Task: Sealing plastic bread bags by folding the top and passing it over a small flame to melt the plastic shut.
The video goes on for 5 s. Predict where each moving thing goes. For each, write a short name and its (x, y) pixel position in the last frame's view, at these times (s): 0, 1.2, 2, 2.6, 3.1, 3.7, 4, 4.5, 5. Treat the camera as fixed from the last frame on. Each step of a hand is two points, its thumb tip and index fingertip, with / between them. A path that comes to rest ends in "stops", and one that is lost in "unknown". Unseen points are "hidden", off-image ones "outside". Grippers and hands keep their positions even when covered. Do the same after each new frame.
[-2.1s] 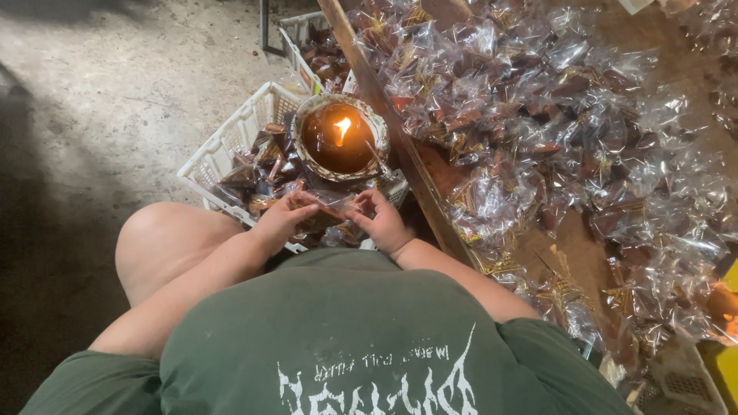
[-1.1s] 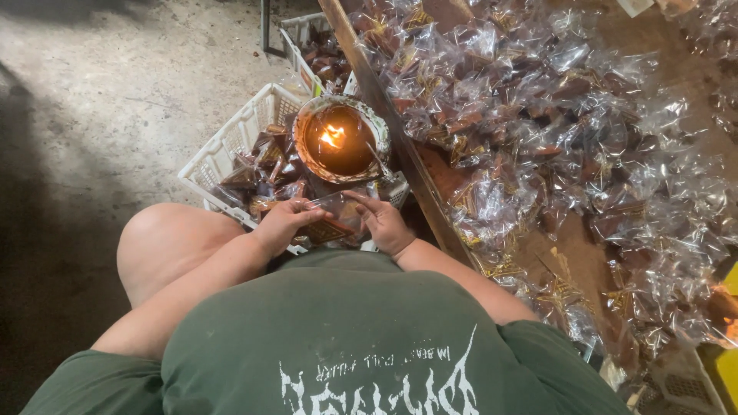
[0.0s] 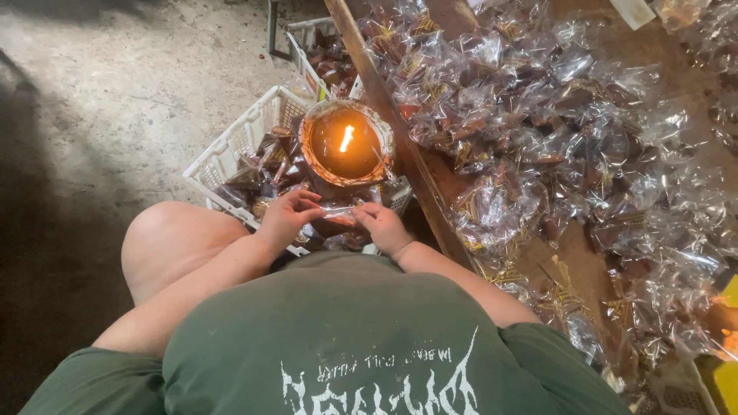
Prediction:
clear plastic bag of brown bread: (337, 222) (355, 198) (358, 218) (358, 218) hidden hidden hidden hidden hidden
clear plastic bag of brown bread: hidden hidden hidden (450, 135) (345, 231) (334, 228) (339, 227) (343, 225) (335, 223)
left hand: (325, 217)/(321, 203) (322, 203)/(326, 203) (301, 197)/(286, 188) (320, 214)/(318, 207) (331, 227)/(333, 218) (329, 228)/(330, 212) (328, 225)/(324, 207) (323, 219)/(321, 203) (322, 215)/(321, 210)
right hand: (353, 212)/(351, 217) (346, 165)/(349, 170) (431, 146)/(443, 135) (468, 129)/(472, 130) (360, 216)/(359, 209) (348, 229)/(343, 215) (355, 215)/(359, 211) (356, 212)/(361, 211) (352, 221)/(346, 207)

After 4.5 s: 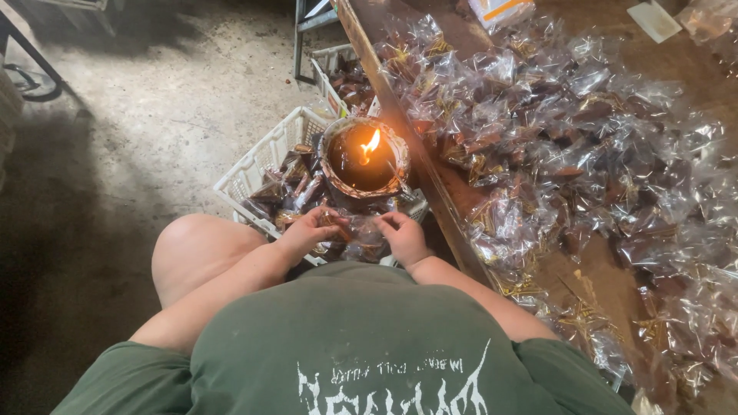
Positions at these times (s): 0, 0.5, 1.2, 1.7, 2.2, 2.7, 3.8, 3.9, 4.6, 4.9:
clear plastic bag of brown bread: (359, 235) (351, 233) (348, 231) (355, 227) (349, 237) (338, 235) (463, 199) (462, 197) (458, 192) (467, 193)
left hand: (339, 230)/(338, 215) (338, 225)/(338, 221) (330, 220)/(328, 219) (350, 250)/(351, 234) (348, 251)/(353, 239) (337, 214)/(348, 213) (326, 239)/(323, 235) (323, 240)/(320, 235) (299, 250)/(301, 244) (296, 263)/(300, 243)
right hand: (371, 223)/(376, 223) (366, 231)/(360, 218) (367, 230)/(370, 228) (368, 196)/(366, 199) (349, 221)/(344, 206) (342, 238)/(339, 237) (459, 202)/(467, 205) (459, 202)/(466, 205) (456, 201)/(463, 202) (458, 199)/(464, 198)

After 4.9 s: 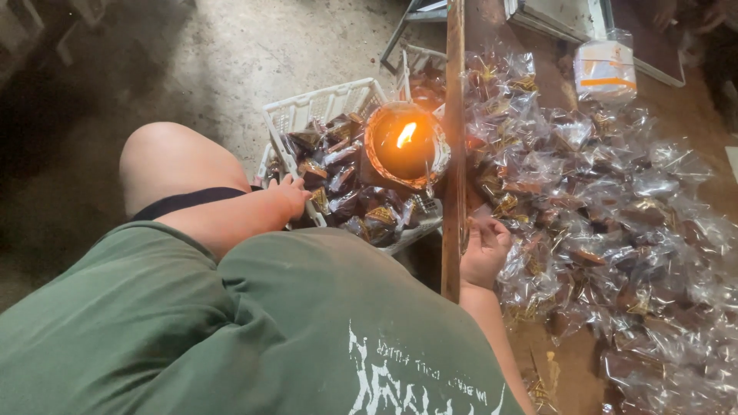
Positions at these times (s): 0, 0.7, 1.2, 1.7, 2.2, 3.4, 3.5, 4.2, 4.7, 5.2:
clear plastic bag of brown bread: (480, 221) (464, 225) (430, 210) (390, 197) (368, 212) hidden hidden hidden hidden hidden
clear plastic bag of brown bread: hidden hidden hidden hidden hidden (395, 210) (387, 208) (373, 213) stops
left hand: (297, 211)/(309, 197) (296, 224)/(287, 221) (373, 190)/(382, 174) (349, 173)/(355, 167) (363, 201)/(373, 187) (378, 228)/(390, 187) (378, 222)/(388, 200) (372, 200)/(368, 199) (373, 206)/(369, 205) (367, 199)/(363, 182)
right hand: (469, 223)/(475, 225) (456, 229)/(461, 226) (438, 197)/(434, 199) (395, 181)/(392, 188) (374, 200)/(369, 212) (407, 221)/(427, 194) (389, 228)/(409, 197) (374, 224)/(385, 199) (404, 207)/(408, 194) (389, 212)/(384, 215)

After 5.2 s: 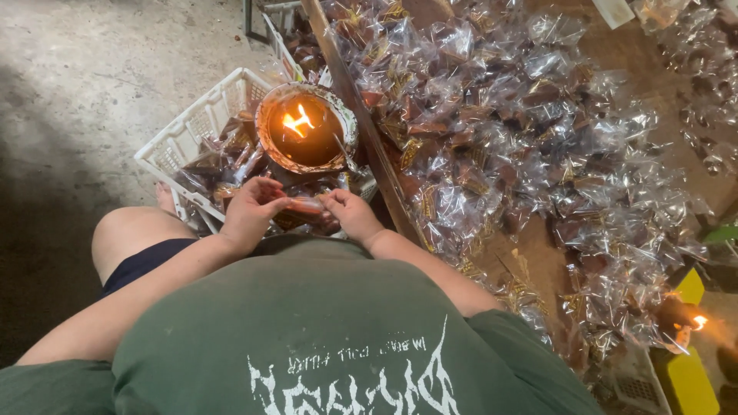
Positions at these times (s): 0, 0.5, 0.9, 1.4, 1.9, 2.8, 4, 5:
clear plastic bag of brown bread: (304, 212) (310, 210) (320, 182) (300, 192) (324, 202) (324, 202) hidden hidden
clear plastic bag of brown bread: hidden hidden hidden hidden hidden (410, 147) (330, 203) (328, 206)
left hand: (292, 201)/(280, 186) (315, 215)/(315, 201) (266, 182)/(267, 164) (291, 207)/(295, 218) (294, 221)/(295, 210) (279, 195)/(278, 184) (317, 203)/(311, 200) (330, 222)/(317, 188)
right hand: (322, 202)/(318, 207) (312, 198)/(307, 200) (317, 166)/(318, 170) (305, 162)/(304, 168) (351, 189)/(342, 192) (420, 151)/(415, 153) (345, 177)/(342, 181) (335, 193)/(336, 194)

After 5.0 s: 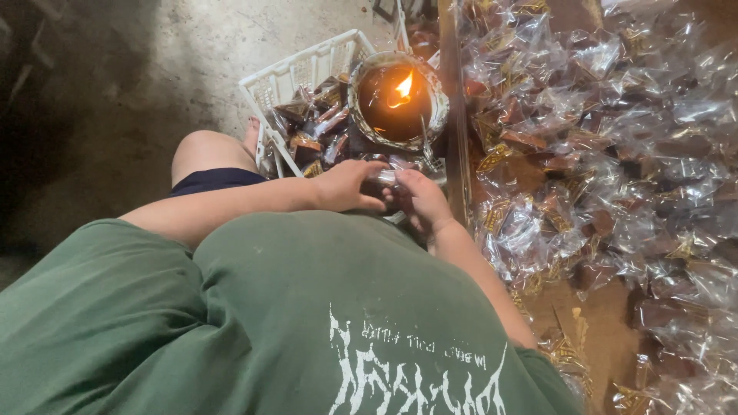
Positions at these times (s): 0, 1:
clear plastic bag of brown bread: (386, 183) (388, 153)
left hand: (382, 199)/(382, 163) (388, 158)/(387, 167)
right hand: (397, 173)/(399, 174) (424, 153)/(415, 151)

